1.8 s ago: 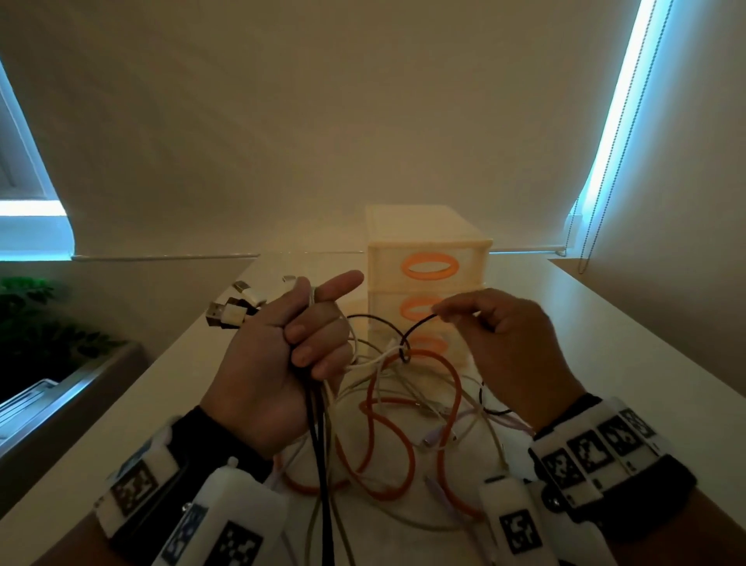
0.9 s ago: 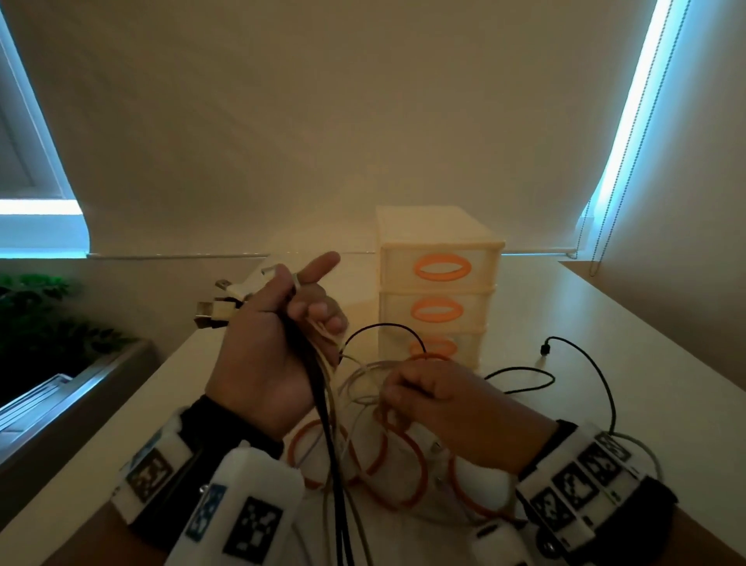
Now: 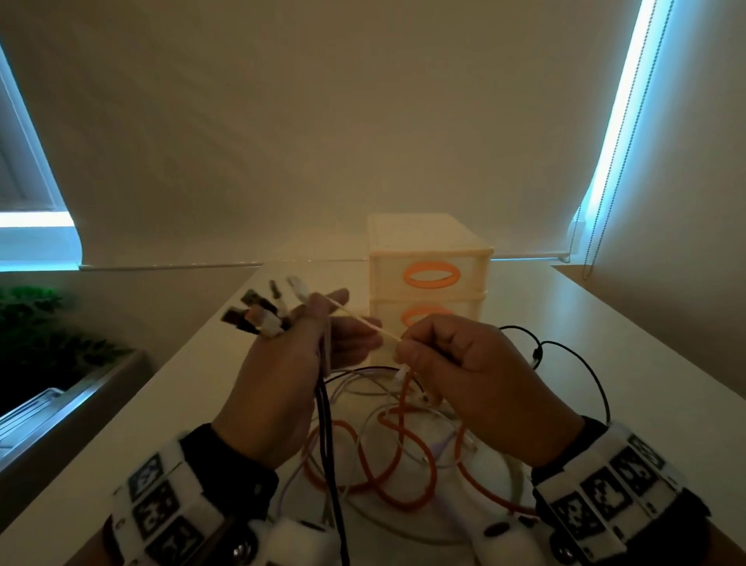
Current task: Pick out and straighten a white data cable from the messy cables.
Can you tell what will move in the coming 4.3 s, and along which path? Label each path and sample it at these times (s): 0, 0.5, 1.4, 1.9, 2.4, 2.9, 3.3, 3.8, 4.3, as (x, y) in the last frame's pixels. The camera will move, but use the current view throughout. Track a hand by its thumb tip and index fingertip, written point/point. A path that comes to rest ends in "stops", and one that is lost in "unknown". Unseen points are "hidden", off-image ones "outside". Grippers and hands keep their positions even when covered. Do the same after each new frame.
bundle of USB cables: (321, 385) (301, 387) hidden hidden hidden hidden (318, 379) (295, 367) hidden
white data cable: (379, 330) (359, 389) hidden hidden hidden hidden (361, 400) (336, 351) hidden
left hand: (314, 296)/(351, 296) (287, 287)/(334, 280) unknown
right hand: (403, 345)/(403, 362) (379, 401)/(370, 421) unknown

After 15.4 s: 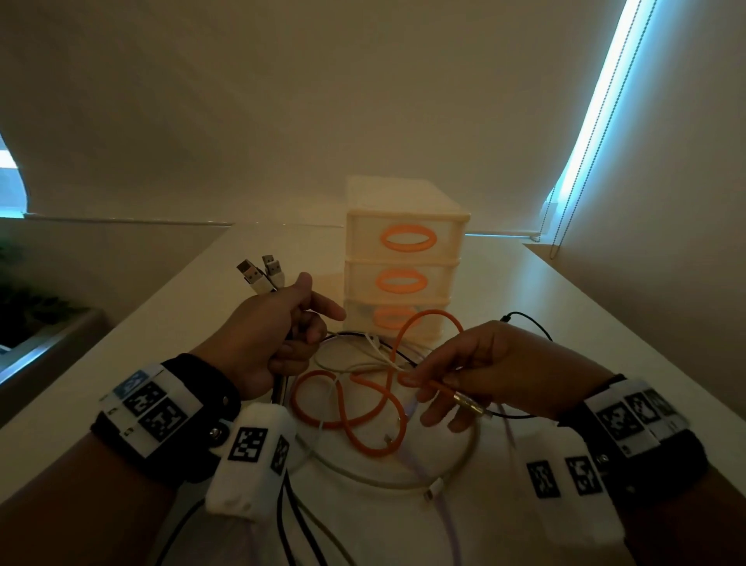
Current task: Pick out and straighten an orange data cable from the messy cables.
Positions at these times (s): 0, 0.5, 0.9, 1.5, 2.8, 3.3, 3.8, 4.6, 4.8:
bundle of USB cables: (281, 379) (277, 372) (288, 374) (302, 382) (276, 350) (310, 352) (287, 336) (296, 354) (286, 336)
orange data cable: (388, 391) (386, 390) (385, 393) (378, 399) (383, 388) (375, 391) (366, 393) (398, 345) (356, 320)
left hand: (306, 274)/(339, 316) (294, 267)/(330, 304) (313, 264)/(355, 293) (339, 277)/(379, 293) (287, 236)/(317, 261) (326, 268)/(367, 298) (274, 245)/(327, 246) (342, 280)/(376, 329) (289, 236)/(342, 260)
right hand: (442, 384)/(413, 380) (516, 237)/(497, 234) (370, 295)/(361, 307) (347, 319)/(330, 318) (401, 314)/(402, 323) (352, 265)/(358, 275) (333, 337)/(337, 358) (355, 260)/(376, 263) (351, 267)/(344, 291)

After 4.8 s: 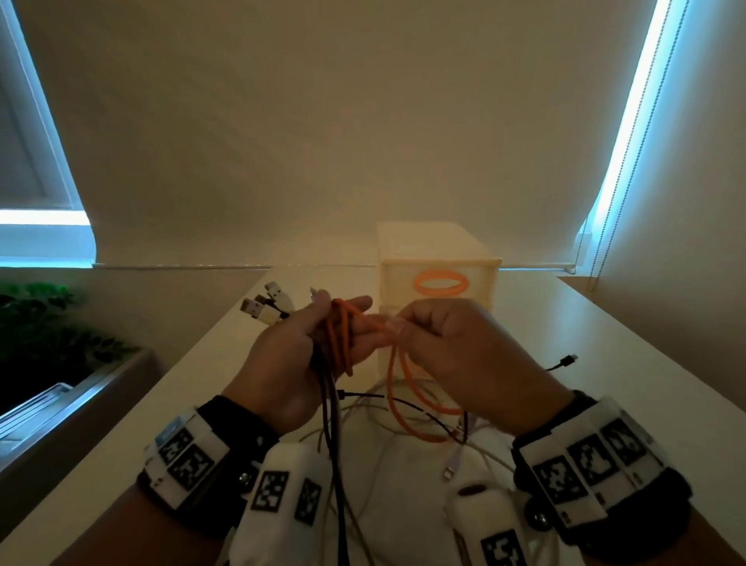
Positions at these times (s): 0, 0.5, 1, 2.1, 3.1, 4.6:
bundle of USB cables: (326, 385) (311, 382) (303, 382) (291, 373) (343, 413) hidden
orange data cable: (393, 368) (369, 373) (371, 342) (343, 364) (362, 352) hidden
left hand: (329, 289)/(379, 310) (296, 286)/(340, 281) (310, 270)/(360, 274) (282, 278)/(324, 269) (340, 311)/(380, 336) unknown
right hand: (389, 319)/(383, 343) (383, 384)/(378, 395) (424, 317)/(423, 328) (382, 379)/(396, 411) (400, 355)/(395, 375) unknown

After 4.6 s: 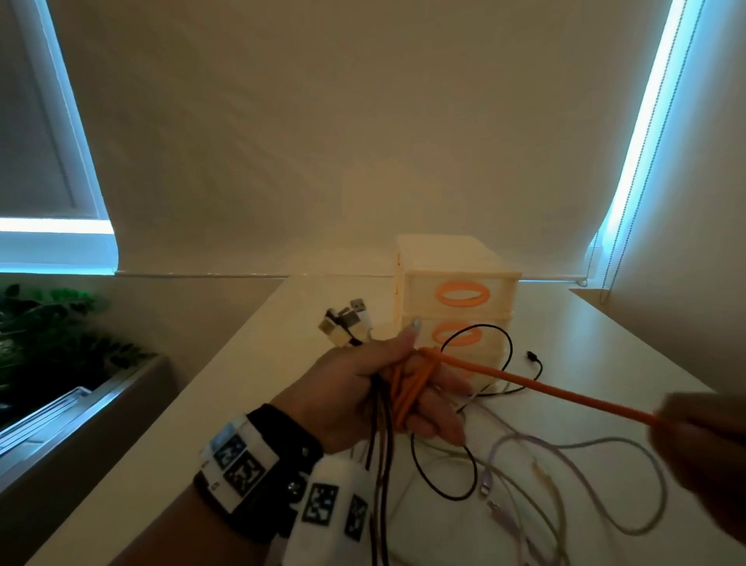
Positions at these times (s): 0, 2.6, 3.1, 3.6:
bundle of USB cables: hidden (313, 369) (323, 380) (336, 375)
orange data cable: hidden (398, 429) (403, 470) (376, 449)

